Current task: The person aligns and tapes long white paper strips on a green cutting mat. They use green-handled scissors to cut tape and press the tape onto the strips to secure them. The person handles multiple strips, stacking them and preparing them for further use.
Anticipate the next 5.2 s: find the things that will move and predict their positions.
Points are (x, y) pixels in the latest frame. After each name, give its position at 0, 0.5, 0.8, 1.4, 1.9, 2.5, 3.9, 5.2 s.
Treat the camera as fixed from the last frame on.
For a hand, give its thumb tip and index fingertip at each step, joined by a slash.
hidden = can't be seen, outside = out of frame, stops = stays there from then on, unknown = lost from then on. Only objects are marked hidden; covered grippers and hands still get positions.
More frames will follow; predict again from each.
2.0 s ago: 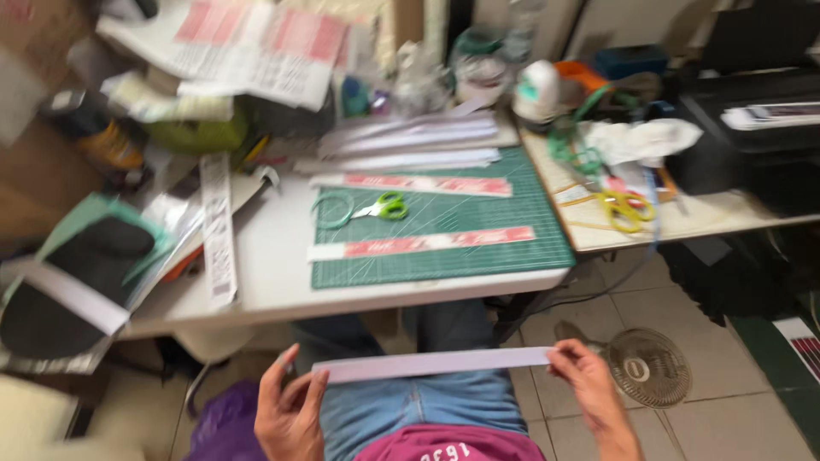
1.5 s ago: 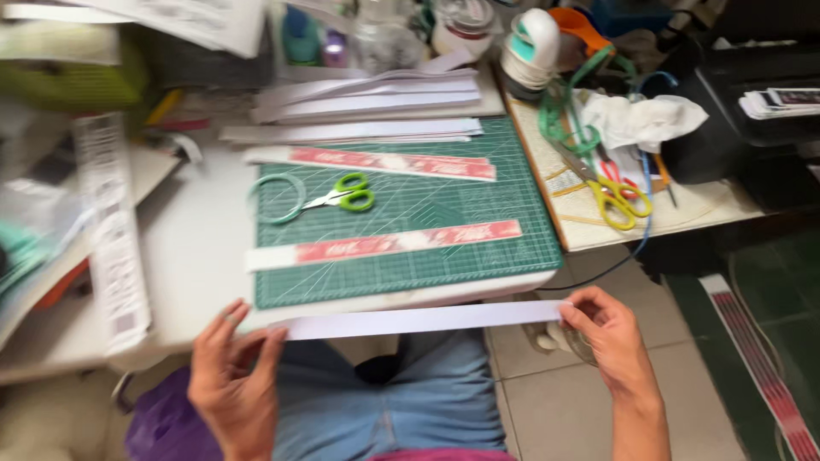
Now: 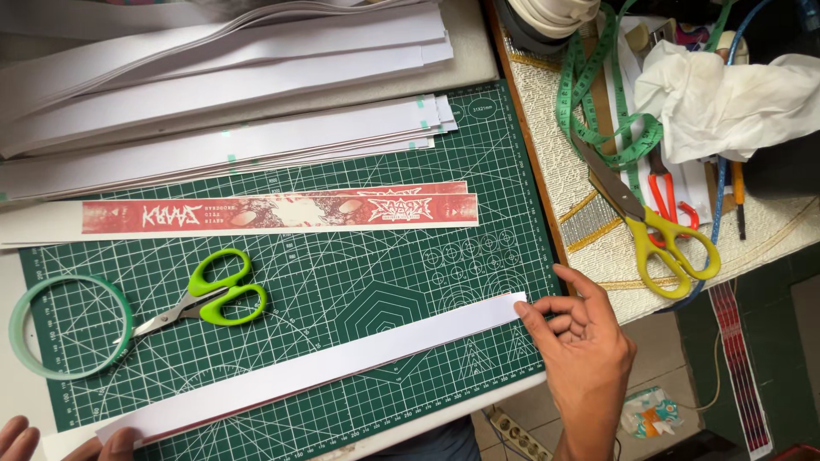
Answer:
long white strip: (314, 369) (315, 370) (313, 370) (312, 369) (313, 368) (320, 366) (397, 324) (393, 327)
left hand: (134, 408)/(82, 411) (137, 401)/(86, 401) (132, 404)/(83, 401) (126, 407)/(77, 399) (120, 410)/(74, 398) (103, 424)/(41, 412) (157, 399)/(69, 388) (156, 401)/(66, 388)
right hand: (524, 306)/(561, 266) (523, 307)/(559, 265) (520, 307)/(559, 264) (521, 307)/(563, 262) (524, 305)/(571, 256) (523, 304)/(553, 267) (541, 266)/(544, 266) (547, 282)/(554, 282)

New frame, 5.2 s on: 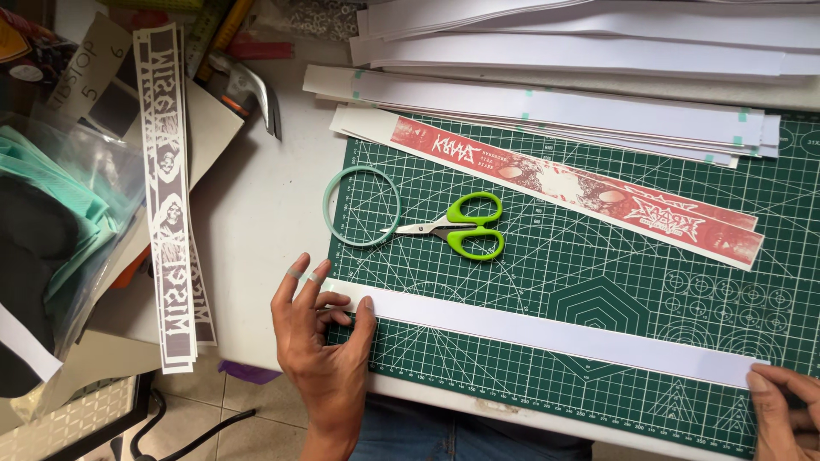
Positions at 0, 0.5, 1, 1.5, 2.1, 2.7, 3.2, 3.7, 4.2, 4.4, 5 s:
long white strip: (559, 339) (540, 336) (501, 335) (501, 333) (543, 331) (561, 330) (558, 328) (560, 326) (541, 325) (534, 329) (506, 324)
small piece of green tape: (315, 279) (306, 282) (271, 286) (283, 280) (304, 274) (316, 270) (318, 270) (300, 274) (283, 279) (275, 281) hidden
small piece of green tape: (293, 273) (287, 276) (256, 280) (269, 275) (288, 269) (296, 265) (297, 265) (276, 280) (255, 295) (245, 302) hidden
left hand: (367, 302)/(325, 263) (361, 301)/(316, 266) (327, 302)/(291, 288) (334, 296)/(289, 271) (360, 298)/(316, 263) (368, 294)/(327, 257) (366, 294)/(328, 257) (364, 296)/(307, 254) (336, 309)/(246, 276) (335, 312)/(245, 280) (328, 290)/(284, 253)
right hand: (750, 381)/(759, 385) (750, 383)/(764, 377) (755, 385)/(770, 375) (781, 394)/(803, 389) (629, 389)/(647, 360) (629, 394)/(642, 360) (631, 393)/(641, 361) (633, 387)/(642, 360) (636, 386)/(650, 360) (630, 383)/(646, 354) (667, 404)/(687, 384)

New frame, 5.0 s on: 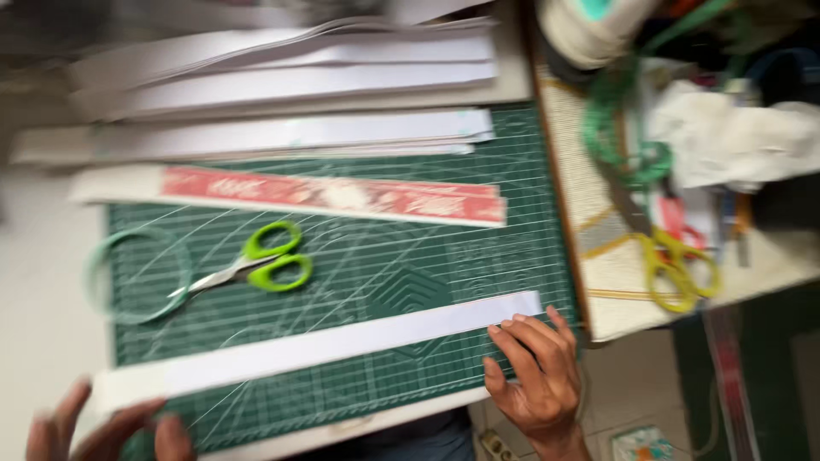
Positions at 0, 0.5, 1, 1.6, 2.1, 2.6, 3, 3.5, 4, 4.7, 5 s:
long white strip: (352, 341) (385, 334) (405, 324) (402, 326) (399, 327) (386, 330) (351, 347) (350, 348) (375, 334) (397, 322) (400, 324)
left hand: (151, 382)/(70, 361) outside/(253, 438) outside/(233, 420) outside/(230, 389) outside/(227, 392) outside/(208, 402) (190, 409)/(177, 382) (180, 392)/(175, 366) (255, 450)/(203, 407) outside/(215, 389) outside/(218, 386)
right hand: (492, 354)/(499, 331) (547, 361)/(551, 314) (527, 348)/(541, 291) (539, 350)/(544, 301) (544, 350)/(542, 306) stops

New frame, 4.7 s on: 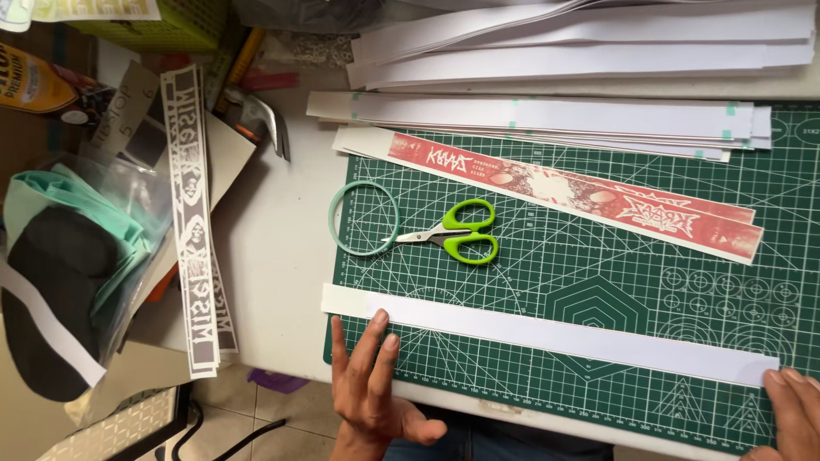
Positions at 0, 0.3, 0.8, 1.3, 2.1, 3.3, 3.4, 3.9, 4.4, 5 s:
long white strip: (569, 338) (566, 339) (564, 336) (567, 332) (547, 320) (547, 324) stops
left hand: (436, 430)/(391, 335) (438, 430)/(392, 334) (438, 429)/(392, 336) (407, 436)/(355, 351) outside/(433, 409) outside/(579, 367) outside/(581, 365) outside/(578, 357) outside/(578, 357) outside/(571, 352)

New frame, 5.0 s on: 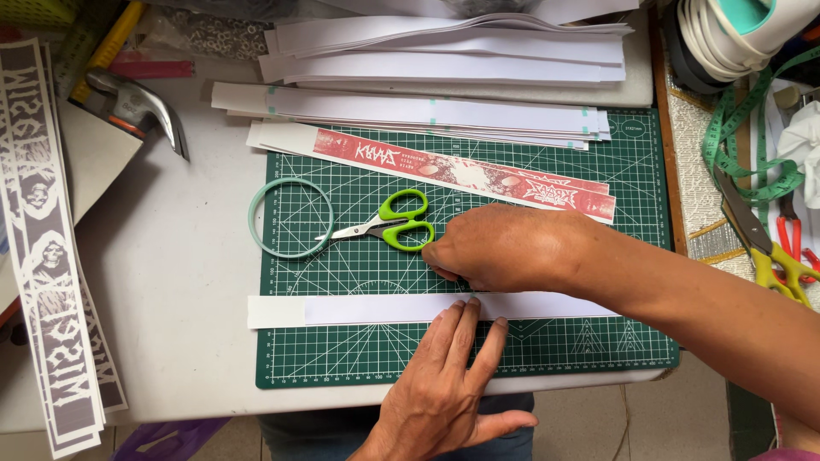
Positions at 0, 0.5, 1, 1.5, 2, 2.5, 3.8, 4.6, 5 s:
long white strip: (469, 306) (470, 307) (470, 303) (470, 303) (471, 302) (469, 303) (486, 312) stops
small piece of green tape: hidden hidden hidden hidden hidden hidden (473, 345) (576, 318) (623, 341)
left hand: (536, 426)/(492, 323) (541, 429)/(489, 322) (543, 431)/(489, 327) (541, 429)/(488, 326) (539, 428)/(486, 325) (536, 419)/(484, 317) (507, 428)/(467, 314) (572, 345)/(566, 311) (624, 350)/(616, 340)
right hand: (468, 276)/(459, 272) (472, 285)/(464, 259) (474, 298)/(482, 263) (470, 298)/(481, 261) (471, 297)/(483, 260) (479, 287)/(489, 257) (507, 345)/(502, 323) (641, 363)/(659, 341) (640, 366)/(644, 344)

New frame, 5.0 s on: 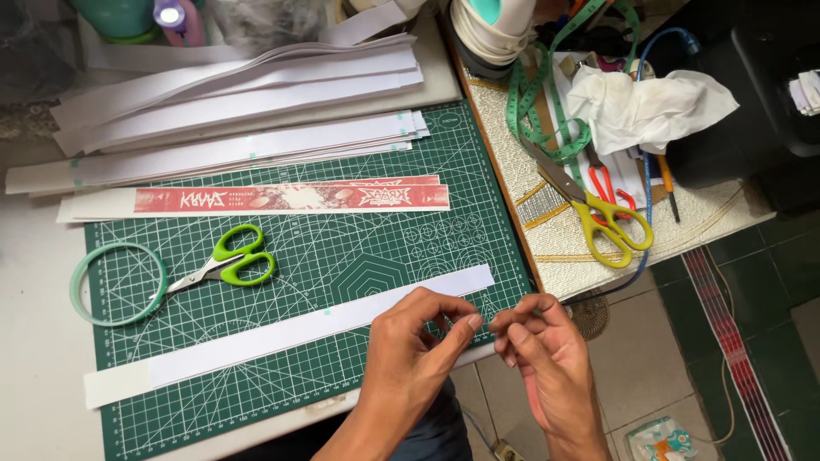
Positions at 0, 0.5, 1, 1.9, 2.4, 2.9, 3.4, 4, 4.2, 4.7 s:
left hand: (477, 320)/(473, 312) (471, 279)/(460, 278) (478, 257)/(464, 258) (476, 260)/(463, 260) (476, 269)/(462, 263) (476, 260)/(466, 237) (481, 325)/(467, 294) (513, 344)/(476, 280) (514, 346)/(479, 282) (516, 349)/(480, 287)
right hand: (516, 330)/(519, 308) (494, 320)/(497, 294) (472, 318)/(478, 288) (471, 316)/(473, 290) (471, 317)/(473, 291) (473, 314)/(473, 287) (484, 316)/(478, 282) (501, 280)/(494, 262) stops

